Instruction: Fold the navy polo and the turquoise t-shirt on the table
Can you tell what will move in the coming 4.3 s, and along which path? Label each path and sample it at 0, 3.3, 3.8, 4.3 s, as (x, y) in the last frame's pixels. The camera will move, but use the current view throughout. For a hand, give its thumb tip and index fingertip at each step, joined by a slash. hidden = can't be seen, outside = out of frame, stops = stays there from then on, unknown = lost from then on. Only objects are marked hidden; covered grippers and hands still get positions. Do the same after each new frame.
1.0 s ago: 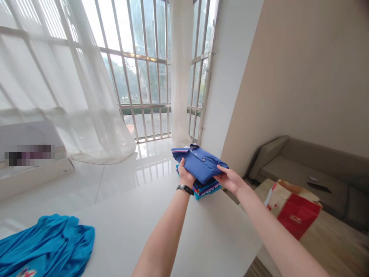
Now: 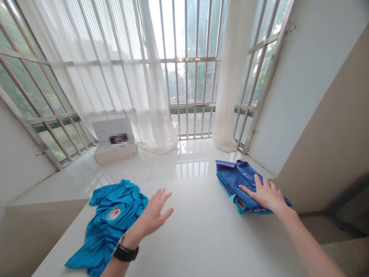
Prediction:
navy polo shirt: (247, 183) (242, 189) stops
turquoise t-shirt: (111, 222) (197, 246) (186, 264) (153, 250)
left hand: (172, 209)/(171, 194) (161, 236)/(164, 240) (135, 215)/(139, 225) outside/(174, 262)
right hand: (240, 183)/(256, 175) (224, 250)/(227, 243) (235, 243)/(233, 229) (173, 259)/(179, 225)

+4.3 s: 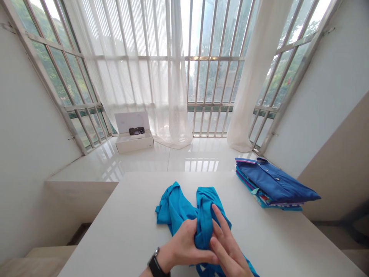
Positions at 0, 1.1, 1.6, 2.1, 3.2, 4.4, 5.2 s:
turquoise t-shirt: (199, 223) (207, 230) (227, 230) (227, 238) (215, 230) (206, 240) outside
left hand: (221, 261)/(215, 236) outside (192, 209)/(189, 212) (203, 249)/(191, 246) (193, 217)/(196, 200) (167, 225)/(174, 203) (174, 230)/(173, 235)
right hand: (218, 232)/(216, 207) (238, 225)/(235, 231) unknown

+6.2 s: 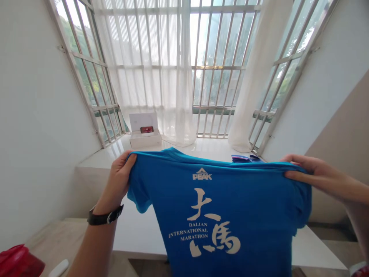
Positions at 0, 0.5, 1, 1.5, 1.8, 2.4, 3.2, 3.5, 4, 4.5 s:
turquoise t-shirt: (222, 231) (203, 217) (198, 216) (198, 211) (199, 209) (201, 211) (199, 236) (192, 237) (196, 233) (191, 213)
left hand: (136, 154)/(138, 159) (182, 172)/(181, 168) (190, 184)/(185, 174) (183, 177)/(184, 170) (154, 220)/(155, 210) (159, 261)/(157, 259) outside unknown
right hand: (283, 162)/(285, 163) (217, 175)/(214, 170) (209, 193)/(212, 183) (215, 188)/(215, 180) (248, 240)/(247, 224) (266, 268)/(267, 271) outside outside (240, 202)/(240, 196) (252, 186)/(254, 189)

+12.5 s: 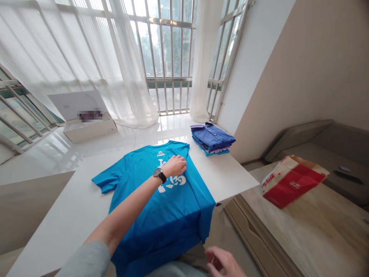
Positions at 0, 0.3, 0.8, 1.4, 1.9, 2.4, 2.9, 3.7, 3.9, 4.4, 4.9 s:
turquoise t-shirt: (164, 200) (162, 188) (162, 188) (162, 188) (166, 180) (164, 179) (161, 177) (150, 168) (152, 169) (155, 173) (158, 176)
left hand: (186, 166)/(185, 169) (191, 168)/(189, 160) (164, 164)/(161, 155) (167, 158)/(163, 151) (113, 163)/(109, 162) (112, 172)/(109, 170) (115, 170)/(115, 165) (130, 146)/(134, 146) (138, 147)/(140, 146) (136, 153)/(137, 150) (131, 162)/(130, 165)
right hand: (210, 261)/(205, 257) (218, 213)/(214, 211) (179, 153)/(177, 152) (174, 152)/(177, 144) (175, 152)/(178, 144) (175, 152)/(178, 144) (175, 151)/(178, 145) (175, 151)/(178, 145) (175, 151)/(179, 145) (176, 146)/(179, 142) (147, 152)/(149, 152)

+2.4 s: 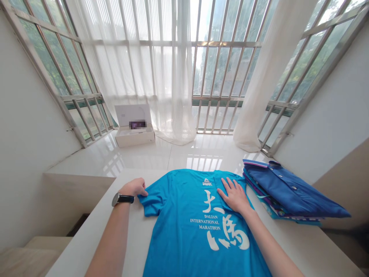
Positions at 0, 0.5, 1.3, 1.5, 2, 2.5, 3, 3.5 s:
turquoise t-shirt: (208, 240) (207, 241) (207, 243) (207, 243) (208, 246) (209, 248) (212, 255) (218, 242)
left hand: (144, 195)/(142, 191) (148, 197)/(149, 188) (172, 175)/(174, 173) (179, 177)/(180, 174) (175, 184)/(175, 178) (169, 196)/(166, 198) (174, 219)/(175, 213) (172, 179)/(176, 177)
right hand: (219, 190)/(222, 179) (219, 189)/(222, 179) (219, 189)/(222, 179) (219, 189)/(223, 179) (223, 183)/(224, 177) (184, 181)/(186, 181) (192, 178)/(194, 175) (193, 182)/(194, 178)

